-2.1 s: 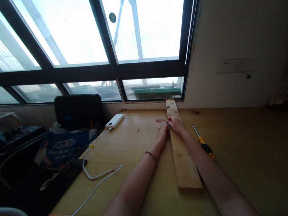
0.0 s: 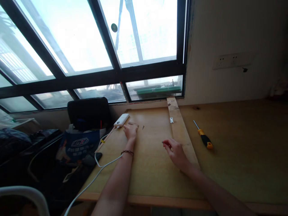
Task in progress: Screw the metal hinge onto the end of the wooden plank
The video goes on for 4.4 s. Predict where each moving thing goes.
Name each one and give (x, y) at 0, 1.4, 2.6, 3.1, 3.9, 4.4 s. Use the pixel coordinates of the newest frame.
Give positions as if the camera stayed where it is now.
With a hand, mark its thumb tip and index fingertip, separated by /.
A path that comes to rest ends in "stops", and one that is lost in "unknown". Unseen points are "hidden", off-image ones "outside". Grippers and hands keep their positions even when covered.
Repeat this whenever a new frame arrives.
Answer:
small square wood piece: (133, 127) hidden (138, 129) stops
small screw: hidden hidden (171, 131) hidden hidden (145, 127)
left hand: (136, 127)/(127, 126) (146, 128)/(146, 127) (171, 135)/(171, 136) (146, 129)/(144, 130) (146, 128)/(144, 128) (156, 129)/(155, 131)
right hand: (165, 146)/(162, 146) (165, 145)/(163, 146) (174, 133)/(174, 132) (171, 136)/(171, 136) (169, 138)/(170, 141) (200, 132)/(203, 128)

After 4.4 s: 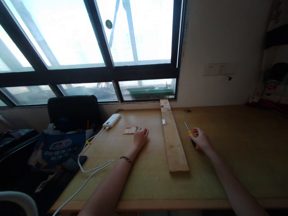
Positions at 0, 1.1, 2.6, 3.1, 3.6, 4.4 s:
yellow and black screwdriver: (192, 137) (198, 123) (174, 105) (172, 106) (173, 105) (176, 105)
left hand: (148, 130)/(147, 133) (156, 123)/(156, 124) (165, 121)/(166, 122) stops
right hand: (190, 134)/(193, 129) (193, 131)/(196, 122) (170, 104)/(173, 108) (168, 106)/(173, 108) (168, 107)/(173, 105) (171, 104)/(177, 103)

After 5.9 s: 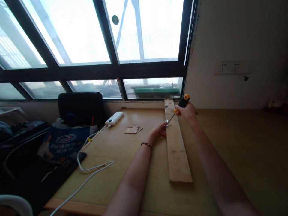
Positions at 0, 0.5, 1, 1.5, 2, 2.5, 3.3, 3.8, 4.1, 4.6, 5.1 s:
right hand: (174, 105)/(178, 105) (172, 111)/(176, 105) (173, 108)/(178, 104) (173, 113)/(173, 109) (170, 107)/(174, 107) (174, 105)/(177, 105) (171, 108)/(175, 107) (171, 107)/(178, 104) (172, 108)/(177, 105) stops

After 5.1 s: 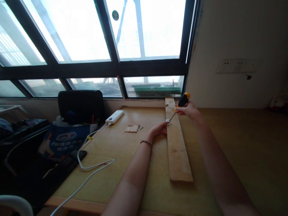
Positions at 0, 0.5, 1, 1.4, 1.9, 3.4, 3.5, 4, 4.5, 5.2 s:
yellow and black screwdriver: (180, 105) (178, 105) (180, 105) (178, 105) (178, 106) (192, 129) (194, 136) (194, 141) (194, 136) (194, 136)
left hand: (168, 122)/(170, 127) (168, 122)/(170, 127) (169, 122)/(170, 126) (168, 122)/(171, 126) (168, 122)/(170, 126) (169, 123)/(171, 123) (169, 123)/(171, 123) (169, 123)/(170, 122) (168, 123)/(171, 122) (168, 122)/(164, 117)
right hand: (174, 108)/(178, 105) (172, 107)/(178, 104) (174, 107)/(179, 103) (172, 105)/(182, 100) (174, 110)/(177, 105) (194, 130)/(189, 128) (197, 139)/(190, 137) (198, 141)/(190, 139) (176, 127)/(170, 120) (175, 126)/(171, 121)

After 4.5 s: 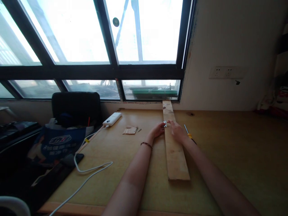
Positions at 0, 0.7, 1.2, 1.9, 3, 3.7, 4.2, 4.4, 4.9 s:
small screw: hidden hidden hidden (165, 124) (158, 120) (165, 122) stops
left hand: (166, 125)/(168, 124) (166, 124)/(161, 120) (166, 127)/(166, 126) (167, 127)/(166, 126) (158, 119)/(158, 119) (166, 123)/(165, 121) stops

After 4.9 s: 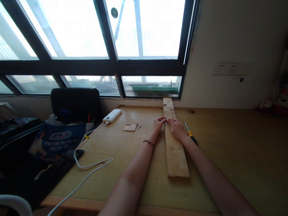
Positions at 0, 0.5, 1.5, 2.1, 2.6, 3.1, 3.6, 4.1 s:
small screw: (165, 119) (165, 120) hidden hidden hidden hidden (138, 128) (138, 128)
left hand: (166, 119)/(167, 118) (167, 119)/(165, 117) (152, 124)/(153, 123) (141, 127)/(142, 125) (142, 129)/(141, 130) (138, 127)/(135, 126) (159, 127)/(159, 124) (160, 128)/(162, 124)

